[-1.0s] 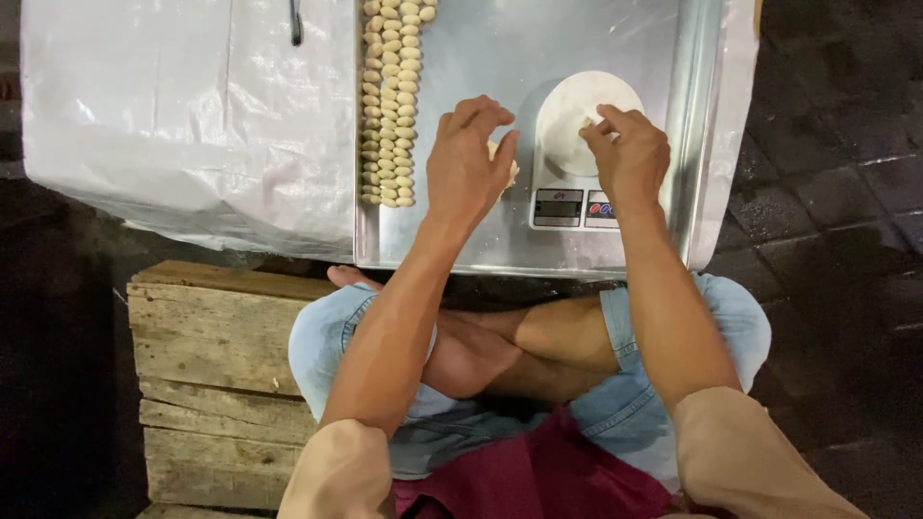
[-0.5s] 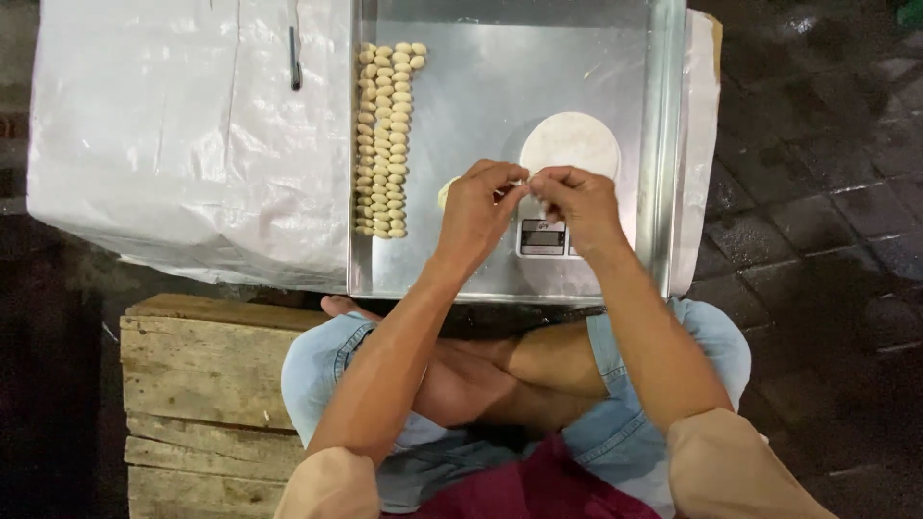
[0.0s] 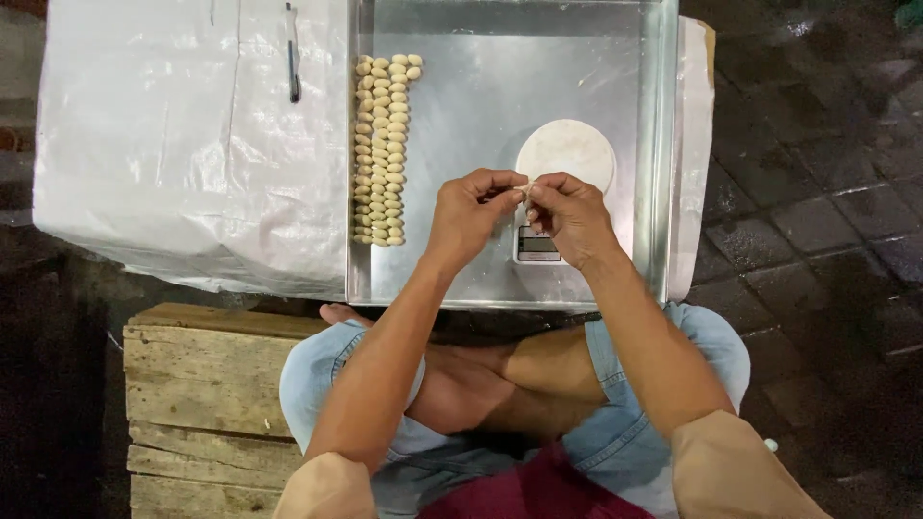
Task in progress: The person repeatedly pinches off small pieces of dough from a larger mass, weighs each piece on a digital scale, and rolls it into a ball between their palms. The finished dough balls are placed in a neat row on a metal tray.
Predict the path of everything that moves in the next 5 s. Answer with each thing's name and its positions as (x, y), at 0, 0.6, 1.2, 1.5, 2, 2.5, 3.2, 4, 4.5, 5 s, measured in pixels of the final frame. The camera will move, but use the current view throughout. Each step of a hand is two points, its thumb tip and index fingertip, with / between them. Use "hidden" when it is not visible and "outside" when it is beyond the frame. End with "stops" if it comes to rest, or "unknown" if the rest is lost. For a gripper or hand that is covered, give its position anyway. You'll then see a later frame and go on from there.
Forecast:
left hand: (524, 193)/(523, 178) (531, 198)/(528, 186) (516, 187)/(516, 198) (534, 193)/(525, 187) (516, 179)/(514, 173) (503, 182)/(513, 166) (526, 195)/(565, 193) (523, 180)/(553, 171) (505, 175)/(547, 169) (523, 184)/(546, 199)
right hand: (528, 188)/(535, 188) (530, 192)/(535, 196) (521, 201)/(525, 182) (530, 184)/(530, 176) (525, 190)/(524, 184) (508, 197)/(513, 174) (558, 245)/(569, 142) (531, 242)/(557, 163) (518, 259)/(537, 181) (518, 294)/(529, 200)

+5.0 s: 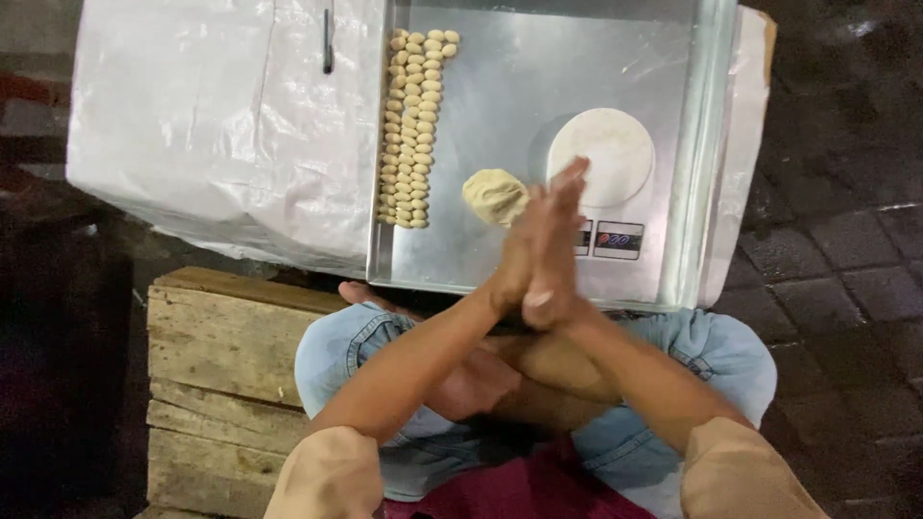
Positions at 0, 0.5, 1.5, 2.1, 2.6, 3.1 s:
small dough piece: hidden hidden hidden (519, 194) (479, 121) (447, 64)
left hand: (555, 176)/(574, 194) (570, 189)/(589, 207) (555, 202)/(581, 190) (483, 149)/(547, 139) (530, 169)/(533, 133) (534, 183)/(550, 162)
right hand: (540, 289)/(558, 194) (568, 206)/(614, 148) (581, 245)/(582, 176) (517, 204)/(529, 186) (530, 175)/(537, 161) (451, 70)/(447, 62)

